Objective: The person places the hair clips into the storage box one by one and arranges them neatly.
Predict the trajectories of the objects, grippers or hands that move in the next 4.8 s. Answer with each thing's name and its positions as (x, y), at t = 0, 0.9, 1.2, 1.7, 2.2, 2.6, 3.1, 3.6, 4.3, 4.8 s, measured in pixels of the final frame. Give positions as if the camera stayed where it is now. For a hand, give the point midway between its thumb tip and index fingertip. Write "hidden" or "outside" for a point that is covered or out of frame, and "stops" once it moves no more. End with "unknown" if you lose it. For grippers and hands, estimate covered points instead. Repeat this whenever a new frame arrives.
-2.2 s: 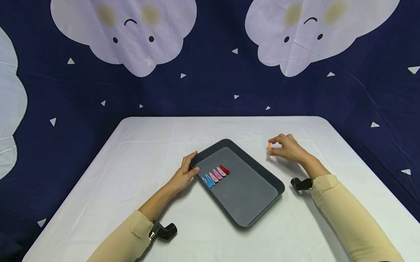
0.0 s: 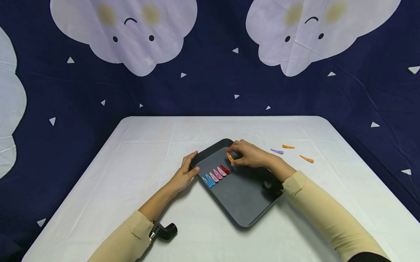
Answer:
orange hair clip: (230, 158) (229, 166) stops
right hand: (229, 159) (228, 167) (227, 167) (227, 168) (228, 166) (232, 155) (252, 140) (271, 138) (278, 148) (277, 152)

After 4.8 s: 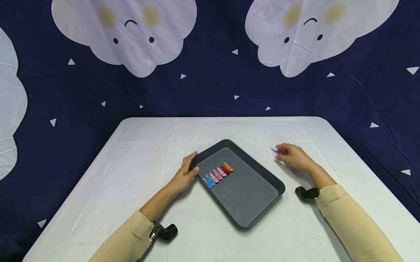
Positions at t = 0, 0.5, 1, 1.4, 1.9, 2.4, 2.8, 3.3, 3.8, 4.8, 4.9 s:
purple hair clip: (277, 151) (276, 151) (275, 152) (276, 151) (275, 150) (272, 144) (264, 139) (250, 141) (239, 147) (234, 161) (234, 161)
right hand: (277, 152) (278, 151) (277, 150) (277, 151) (277, 150) (273, 143) (264, 140) (251, 142) (240, 148) (233, 161) (233, 161)

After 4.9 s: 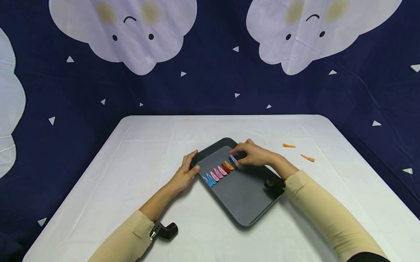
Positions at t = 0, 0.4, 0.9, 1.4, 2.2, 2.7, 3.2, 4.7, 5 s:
right hand: (234, 160) (232, 163) (232, 164) (232, 164) (233, 159) (243, 144) (263, 136) (291, 146) (290, 147)

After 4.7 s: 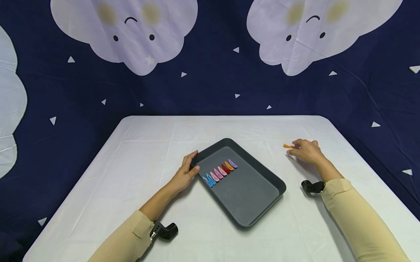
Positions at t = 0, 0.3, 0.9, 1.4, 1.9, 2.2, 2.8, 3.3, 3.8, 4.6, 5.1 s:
orange hair clip: (289, 146) (288, 147) (283, 149) (282, 149) (283, 148) (282, 148) (274, 140) (259, 138) (245, 144) (238, 156) (237, 161)
right hand: (291, 147) (290, 147) (284, 148) (283, 149) (283, 148) (282, 148) (274, 139) (259, 139) (245, 144) (238, 156) (236, 161)

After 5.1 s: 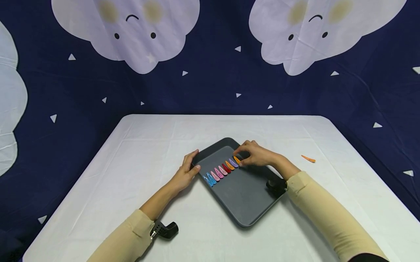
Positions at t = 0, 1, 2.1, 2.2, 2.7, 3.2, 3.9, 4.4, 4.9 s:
right hand: (237, 160) (244, 160) (244, 163) (243, 161) (241, 162) (240, 159) (271, 141) (294, 144) (305, 152)

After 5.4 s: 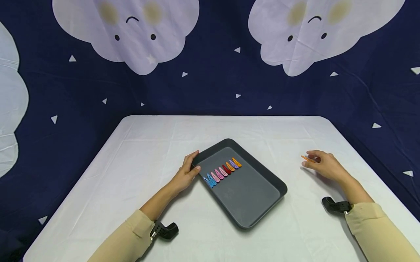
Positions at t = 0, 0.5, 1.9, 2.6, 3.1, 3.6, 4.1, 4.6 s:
orange hair clip: (308, 159) (304, 160) (298, 161) (298, 161) (286, 150) (268, 144) (253, 143) (244, 148)
right hand: (306, 158) (302, 160) (298, 160) (298, 160) (285, 150) (268, 144) (252, 144) (243, 148)

